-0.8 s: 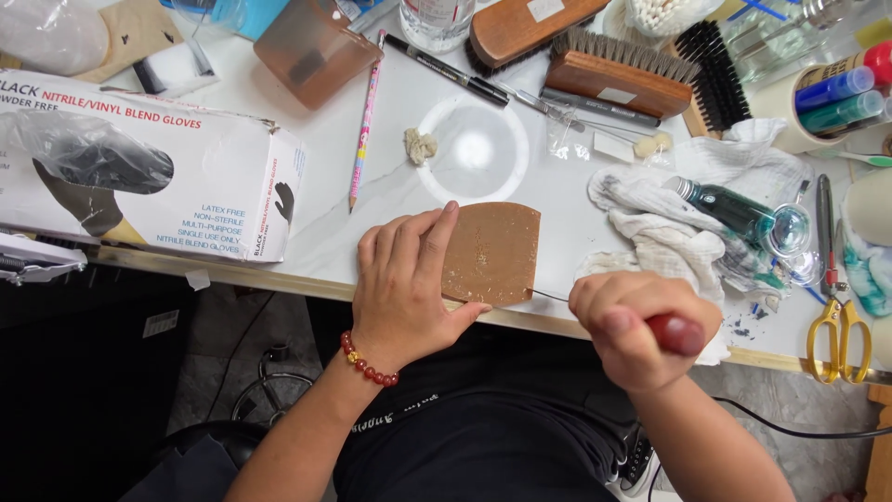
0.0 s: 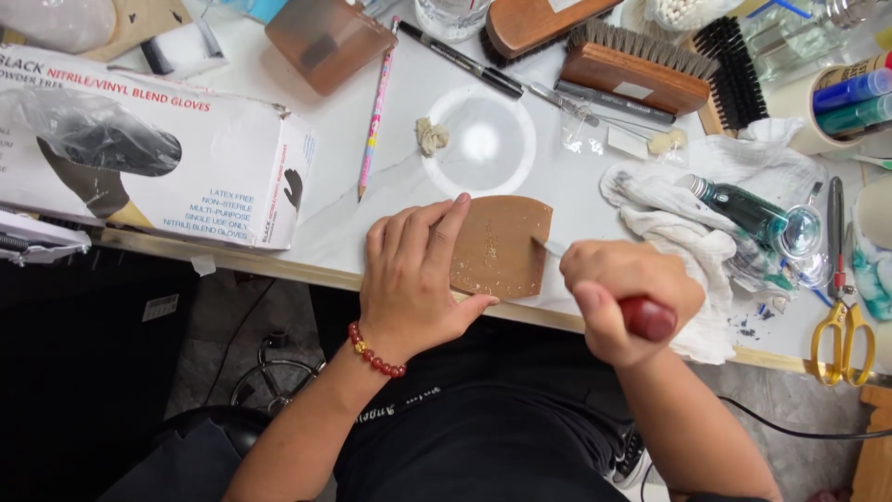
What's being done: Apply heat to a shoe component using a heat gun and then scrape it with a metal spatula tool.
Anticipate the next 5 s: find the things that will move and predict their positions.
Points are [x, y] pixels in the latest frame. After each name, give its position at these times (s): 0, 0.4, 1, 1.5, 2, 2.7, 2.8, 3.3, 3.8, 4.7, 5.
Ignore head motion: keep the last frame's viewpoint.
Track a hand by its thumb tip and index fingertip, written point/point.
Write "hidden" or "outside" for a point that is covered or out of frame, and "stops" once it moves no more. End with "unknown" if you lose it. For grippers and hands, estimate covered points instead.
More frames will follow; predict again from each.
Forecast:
brown shoe sole piece: [493, 247] [492, 249] [493, 247] [493, 241] [493, 245] [497, 244] [498, 242] [485, 261] [492, 261] [487, 265] [485, 257]
metal spatula with red wooden handle: [602, 283] [605, 232] [601, 281] [704, 308] [734, 340] [670, 311] [640, 296] [625, 282] [642, 281] [576, 346] [594, 316]
left hand: [489, 301]/[466, 196] [489, 302]/[466, 197] [492, 300]/[461, 192] [494, 293]/[468, 197] [495, 300]/[463, 199] [504, 296]/[460, 198] [505, 297]/[465, 199] [468, 309]/[427, 244] [500, 322]/[442, 276] [493, 324]/[449, 280] [491, 320]/[447, 276]
right hand: [585, 283]/[594, 298] [592, 217]/[598, 237] [579, 277]/[593, 298] [681, 299]/[675, 319] [697, 337]/[692, 347] [660, 295]/[649, 300] [641, 289]/[634, 290] [607, 263]/[610, 273] [639, 293]/[633, 285] [572, 353]/[579, 334] [580, 349]/[585, 324]

